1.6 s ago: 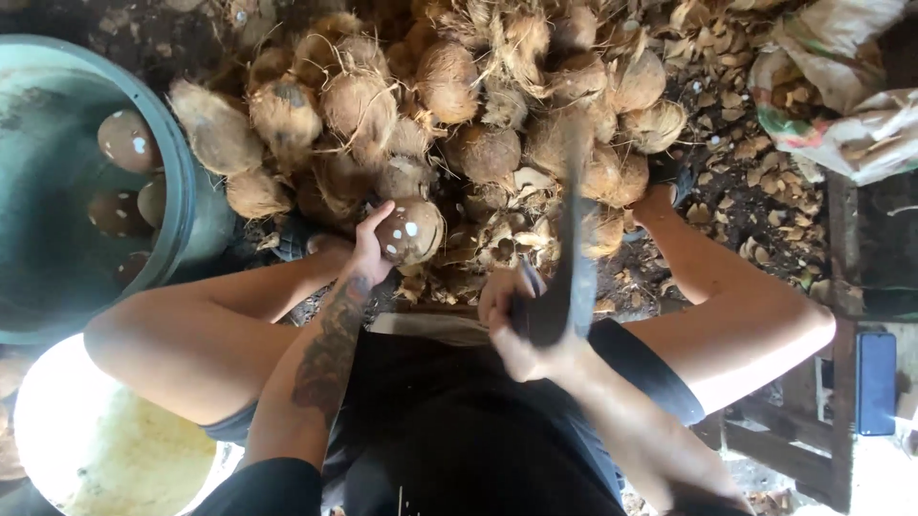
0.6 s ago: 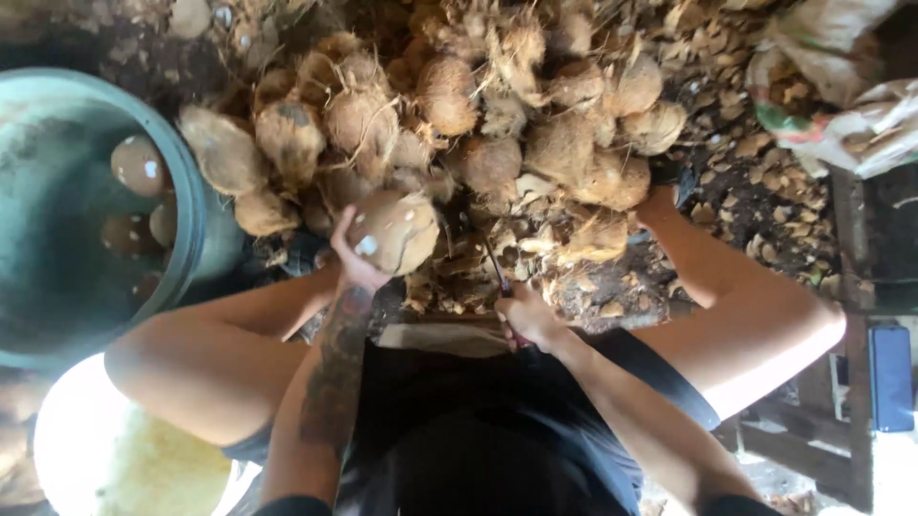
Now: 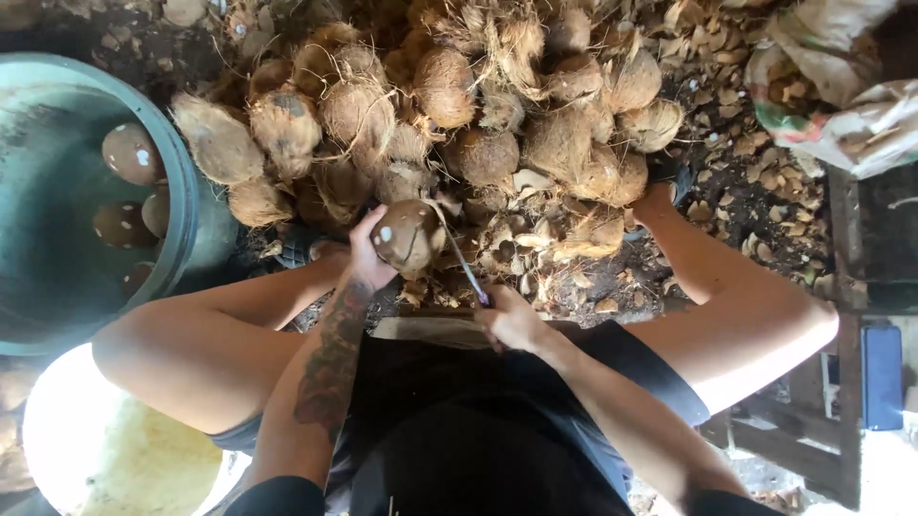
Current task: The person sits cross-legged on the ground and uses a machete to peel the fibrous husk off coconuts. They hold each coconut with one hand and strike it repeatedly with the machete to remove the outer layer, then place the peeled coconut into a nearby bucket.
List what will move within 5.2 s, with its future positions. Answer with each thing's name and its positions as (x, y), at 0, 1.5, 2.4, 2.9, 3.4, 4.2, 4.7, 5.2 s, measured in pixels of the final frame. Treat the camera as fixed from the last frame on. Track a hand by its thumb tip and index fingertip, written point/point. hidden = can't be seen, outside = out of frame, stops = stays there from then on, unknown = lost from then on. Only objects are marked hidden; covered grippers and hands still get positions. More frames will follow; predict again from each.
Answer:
curved machete: (465, 267) (467, 274) (498, 255) (481, 264) (451, 270) (476, 270) (565, 205) (468, 258)
brown coconut with white spots: (407, 235) (400, 236) (388, 219) (405, 234) (401, 228) (412, 242) (401, 219) (411, 237)
left hand: (392, 202)/(407, 209) (389, 199)/(399, 207) (364, 178)/(388, 178) (377, 198)/(399, 193) (378, 202)/(393, 202) (390, 205)/(399, 219) (375, 199)/(401, 199) (379, 196)/(400, 202)
right hand: (481, 319)/(482, 323) (481, 327)/(481, 329) (496, 305)/(495, 319) (481, 308)/(481, 321) (466, 320)/(475, 316) (485, 319)/(491, 324) (480, 320)/(498, 305) (475, 322)/(480, 321)

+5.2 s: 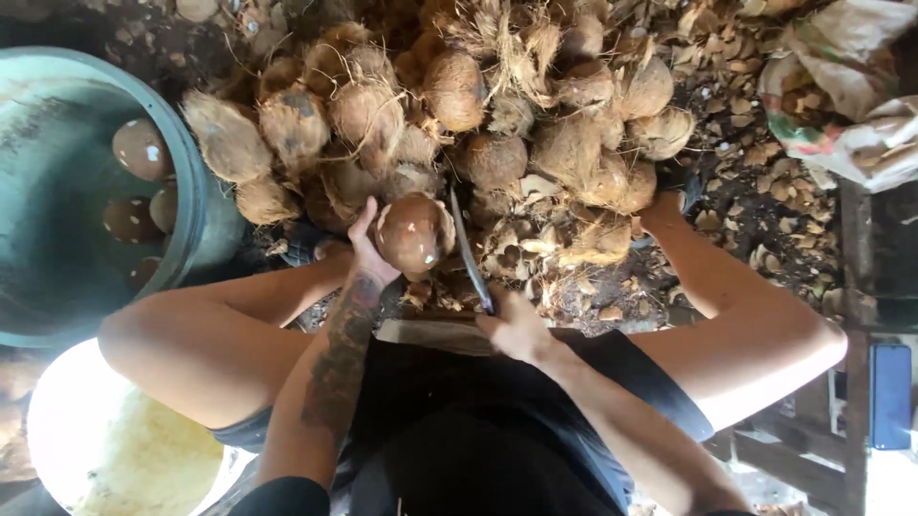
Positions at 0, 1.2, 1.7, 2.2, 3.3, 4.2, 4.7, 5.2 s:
curved machete: (470, 258) (451, 259) (619, 372) (556, 306) (459, 257) (484, 235) (496, 247) (463, 247)
brown coconut with white spots: (413, 234) (405, 217) (407, 221) (402, 226) (404, 213) (409, 208) (411, 216) (417, 219)
left hand: (382, 192)/(403, 198) (380, 189)/(392, 186) (382, 186)/(395, 189) (376, 189)/(402, 196) (378, 186)/(396, 190) (378, 171)/(397, 172) (370, 184)/(408, 173) (396, 180)/(409, 193)
right hand: (476, 322)/(481, 321) (483, 327)/(481, 328) (478, 323)/(487, 320) (484, 321)/(483, 312) (477, 305)/(479, 306) (482, 304)/(480, 305) (485, 297)/(492, 293) (466, 310)/(471, 300)

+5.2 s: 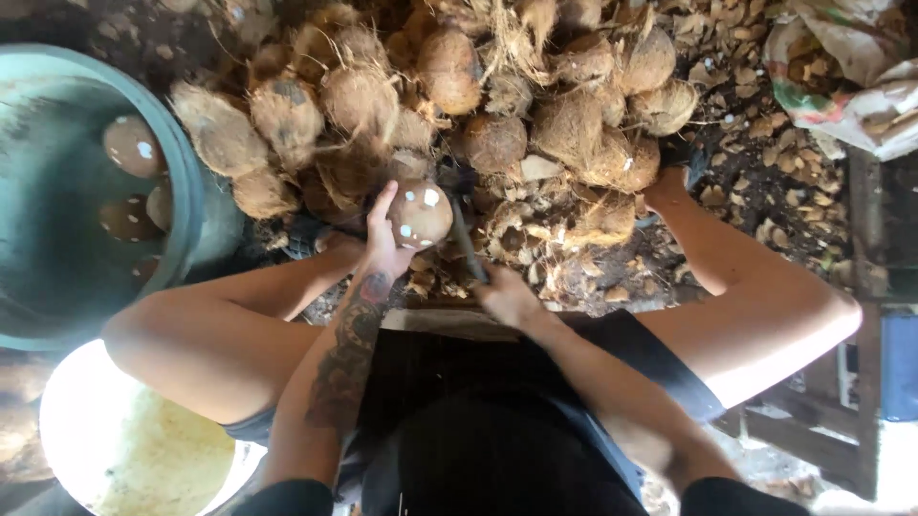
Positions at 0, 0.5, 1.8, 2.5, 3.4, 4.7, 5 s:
curved machete: (465, 239) (461, 233) (471, 239) (485, 223) (464, 210) (539, 84) (527, 98)
brown coconut with white spots: (417, 214) (408, 201) (423, 214) (427, 223) (428, 224) (447, 222) (437, 218)
left hand: (394, 175)/(408, 188) (362, 172)/(394, 178) (403, 184)/(418, 191) (410, 191)/(421, 201) (416, 198)/(427, 202) (407, 186)/(431, 183) (407, 186)/(427, 182)
right hand: (471, 303)/(475, 293) (466, 290)/(468, 282) (487, 278)/(484, 262) (485, 280)/(488, 271) (483, 241)/(497, 225) (530, 121)/(540, 98) (427, 203)/(424, 195)

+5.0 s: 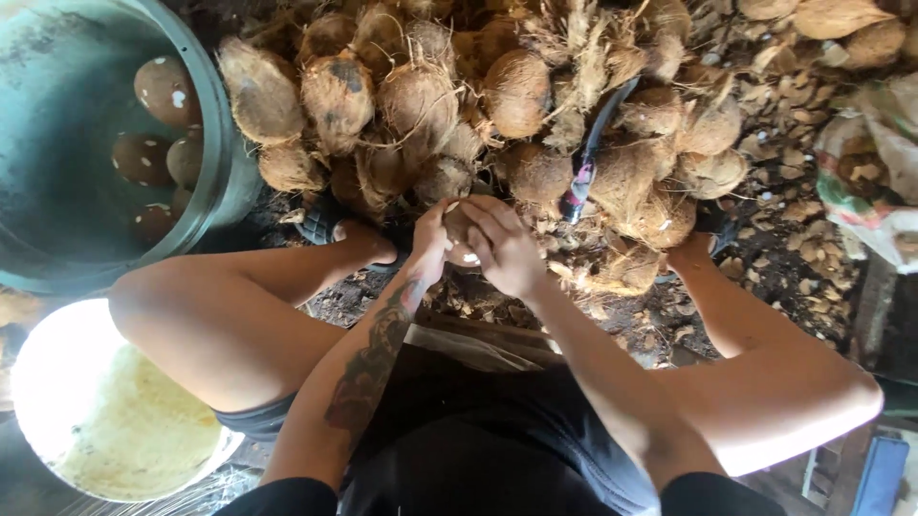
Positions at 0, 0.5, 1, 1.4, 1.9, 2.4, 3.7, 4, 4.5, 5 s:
curved machete: (592, 148) (592, 148) (592, 148) (592, 148) (592, 148) (592, 148) (592, 148) (599, 143) (591, 189) (562, 237)
brown coconut with white spots: (466, 232) (454, 225) (137, 112) (156, 115) (168, 117) hidden (168, 123) stops
oblong coconut with pale fibrous husk: (261, 93) (261, 93) (261, 93) (261, 93) (261, 93) (261, 93) (286, 115) (288, 124) (306, 174) (474, 239)
left hand: (448, 198)/(468, 197) (402, 177)/(438, 170) (34, 205)/(67, 184) (127, 206)/(146, 204) (136, 200)/(154, 200) (230, 121)/(241, 110) (265, 92)/(270, 91) (279, 105)/(276, 110) (300, 182)/(263, 160) (470, 241)/(477, 170)
right hand: (472, 230)/(468, 218) (480, 175)/(450, 187) (135, 127)/(129, 56) (194, 160)/(144, 100) (199, 149)/(169, 90) (445, 95)/(454, 88) (570, 206)/(600, 180) (574, 197)/(603, 195) (531, 228)/(542, 209) (520, 258)/(527, 231)

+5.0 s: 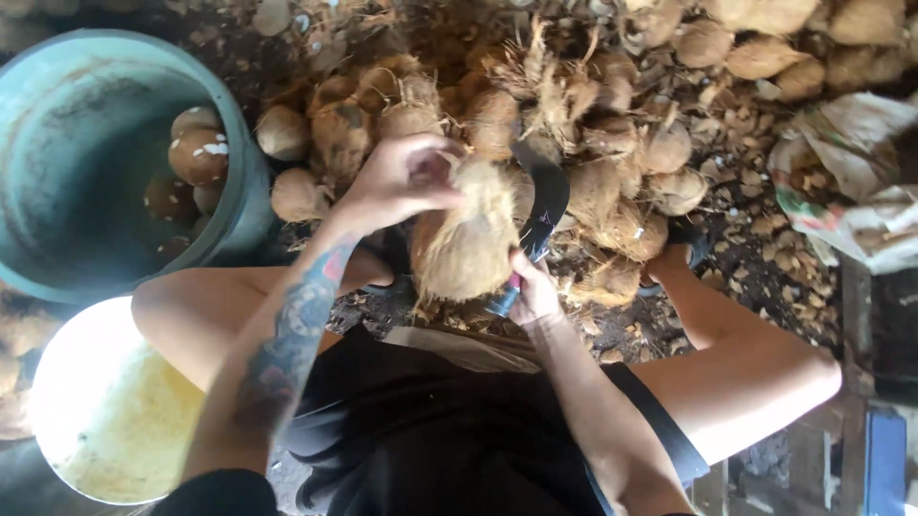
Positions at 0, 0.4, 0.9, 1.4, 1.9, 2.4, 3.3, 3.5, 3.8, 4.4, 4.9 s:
curved machete: (541, 222) (527, 223) (757, 296) (525, 268) (511, 271) (503, 283) (565, 157) stops
oblong coconut with pale fibrous husk: (465, 236) (453, 216) (419, 217) (438, 240) (454, 253) (429, 230) (450, 209) (480, 245) (490, 280) (483, 266) (468, 253)
left hand: (457, 208)/(460, 153) (420, 202)/(446, 190) (379, 192)/(403, 185) (432, 214)/(407, 207) (445, 232)/(444, 208) (398, 210)/(411, 197) (400, 204)/(426, 192) (428, 220)/(444, 216) (493, 263)/(507, 241) (456, 238)/(489, 232) (471, 222)/(481, 211)
right hand: (508, 254)/(514, 236) (481, 262)/(497, 252) (532, 342)/(536, 341) (499, 336)/(497, 336) (500, 323)/(499, 334) (496, 315)/(493, 328) (536, 226)/(543, 176) (521, 214)/(522, 198) (555, 217)/(551, 225) (717, 172)/(687, 173) (490, 250)/(494, 247)

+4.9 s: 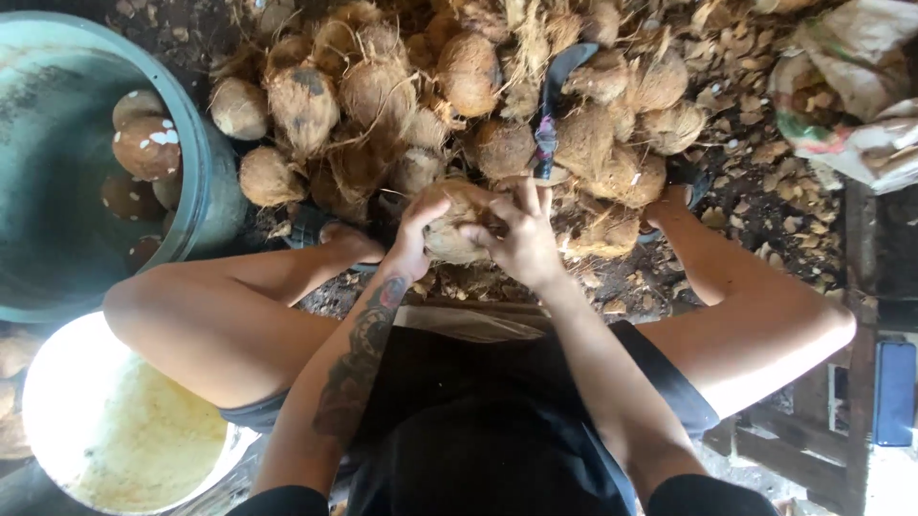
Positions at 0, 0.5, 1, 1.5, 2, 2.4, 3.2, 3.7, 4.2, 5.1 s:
curved machete: (549, 107) (549, 107) (549, 107) (549, 107) (549, 107) (549, 107) (572, 82) (723, 171) (502, 245) (471, 253)
oblong coconut with pale fibrous husk: (456, 221) (449, 208) (459, 215) (476, 214) (436, 215) (420, 194) (418, 195) (426, 210) (420, 212) (415, 210)
left hand: (456, 187)/(466, 173) (417, 180)/(443, 178) (436, 197)/(461, 201) (447, 192)/(456, 187) (392, 186)/(434, 177) (373, 174)/(416, 165) (366, 166)/(416, 162) (391, 181)/(418, 180) (397, 178)/(412, 187) (384, 164)/(411, 170)
right hand: (479, 215)/(483, 213) (525, 199)/(530, 203) (463, 242)/(473, 223) (556, 150)/(551, 164) (686, 100)/(689, 110) (540, 3)/(538, 9) (569, 140)/(578, 132) (562, 272)/(578, 265) (504, 348)/(502, 343) (484, 326)/(495, 328)

